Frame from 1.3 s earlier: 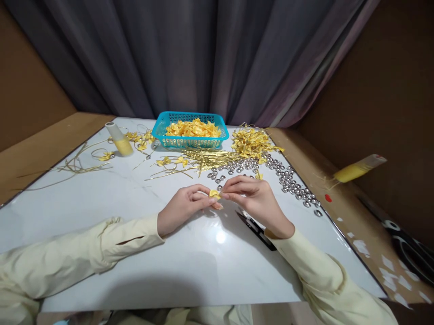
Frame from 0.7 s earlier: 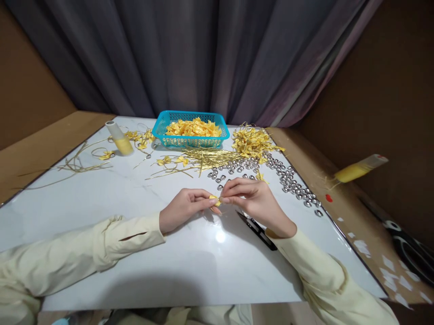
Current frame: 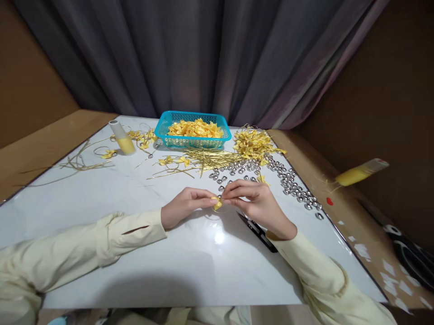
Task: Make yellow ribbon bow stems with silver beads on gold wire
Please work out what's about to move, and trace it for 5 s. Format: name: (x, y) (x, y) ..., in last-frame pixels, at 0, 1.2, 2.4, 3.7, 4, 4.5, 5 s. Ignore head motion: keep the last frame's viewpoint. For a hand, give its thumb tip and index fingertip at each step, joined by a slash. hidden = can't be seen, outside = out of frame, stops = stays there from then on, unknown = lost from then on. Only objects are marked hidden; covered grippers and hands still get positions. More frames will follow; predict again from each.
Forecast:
right hand: (225, 198)/(221, 204) (225, 205)/(223, 212) (227, 206)/(224, 216) (228, 205)/(228, 220) stops

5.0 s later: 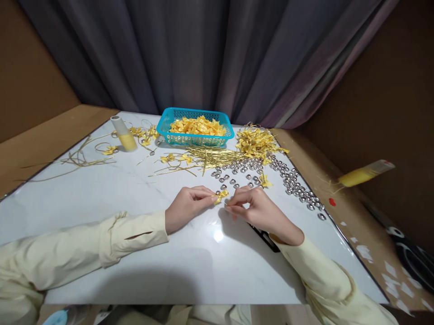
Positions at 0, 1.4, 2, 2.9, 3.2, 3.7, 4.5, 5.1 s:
left hand: (220, 199)/(220, 204) (215, 193)/(217, 197) (215, 192)/(216, 198) (214, 193)/(214, 197) (214, 194)/(212, 198) (213, 193)/(212, 198) (214, 191)/(215, 195) (214, 192)/(211, 198)
right hand: (229, 206)/(229, 219) (233, 206)/(227, 213) (229, 209)/(224, 213) (225, 209)/(218, 213) (224, 209)/(218, 213) (221, 207)/(217, 212) (224, 200)/(221, 210) (227, 207)/(221, 211)

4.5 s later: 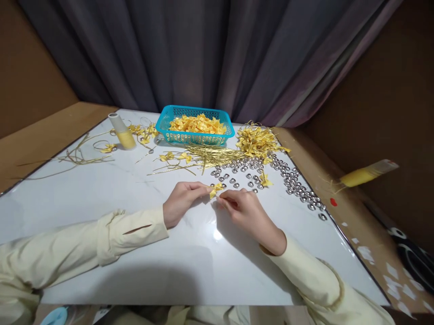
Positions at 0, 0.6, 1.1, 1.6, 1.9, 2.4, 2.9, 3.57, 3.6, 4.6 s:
right hand: (223, 199)/(221, 209) (227, 207)/(220, 211) (227, 202)/(220, 208) (231, 196)/(223, 204) (232, 197)/(223, 205) (233, 198)/(225, 206) (234, 201)/(228, 208) (236, 200)/(227, 207) (236, 200)/(227, 207) (237, 203)/(232, 208)

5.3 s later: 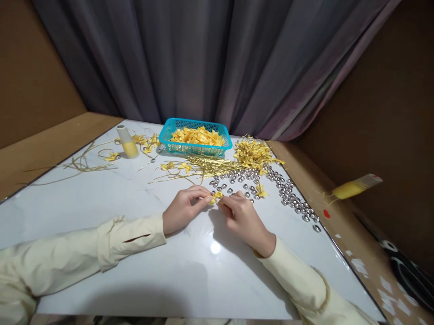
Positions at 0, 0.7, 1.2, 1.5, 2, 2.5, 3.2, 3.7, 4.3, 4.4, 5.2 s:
right hand: (231, 214)/(227, 217) (230, 212)/(224, 219) (229, 211)/(224, 218) (226, 209)/(222, 217) (225, 211)/(222, 219) (221, 204)/(222, 215) (226, 208)/(222, 216) (231, 211)/(225, 215) (226, 213)/(220, 213) (226, 213)/(220, 214) (222, 200)/(218, 208)

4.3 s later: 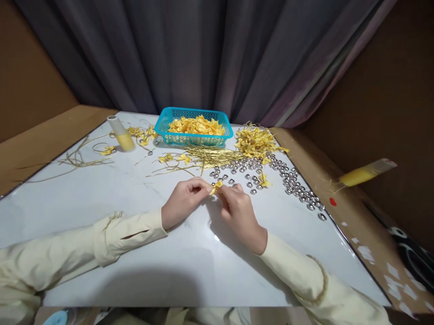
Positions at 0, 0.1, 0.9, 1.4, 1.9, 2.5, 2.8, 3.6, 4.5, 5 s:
right hand: (228, 204)/(222, 205) (228, 205)/(221, 206) (223, 192)/(219, 200) (231, 202)/(217, 202) (228, 201)/(220, 203) (227, 197)/(219, 204) (213, 189)/(219, 207) (218, 191)/(217, 201) (226, 194)/(219, 192) (219, 195)/(222, 187)

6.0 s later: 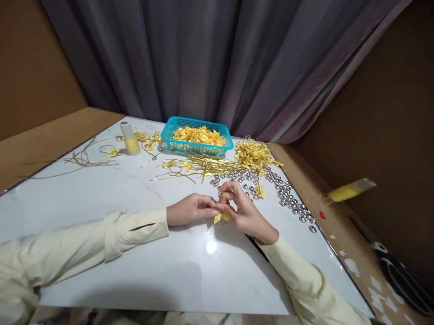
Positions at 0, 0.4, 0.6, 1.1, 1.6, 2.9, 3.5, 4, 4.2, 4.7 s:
left hand: (221, 214)/(220, 217) (223, 210)/(218, 216) (223, 210)/(221, 215) (224, 214)/(219, 218) (224, 214)/(217, 217) (223, 220)/(215, 225) (220, 214)/(215, 218) (221, 212)/(215, 216) (221, 209)/(216, 215) (222, 209)/(219, 218)
right hand: (218, 204)/(221, 195) (222, 199)/(224, 194) (219, 200)/(220, 192) (219, 204)/(220, 188) (220, 203)/(224, 191) (226, 197)/(228, 193) (223, 218)/(224, 216) (223, 219)/(222, 219) (224, 216)/(223, 217) (224, 210)/(223, 213)

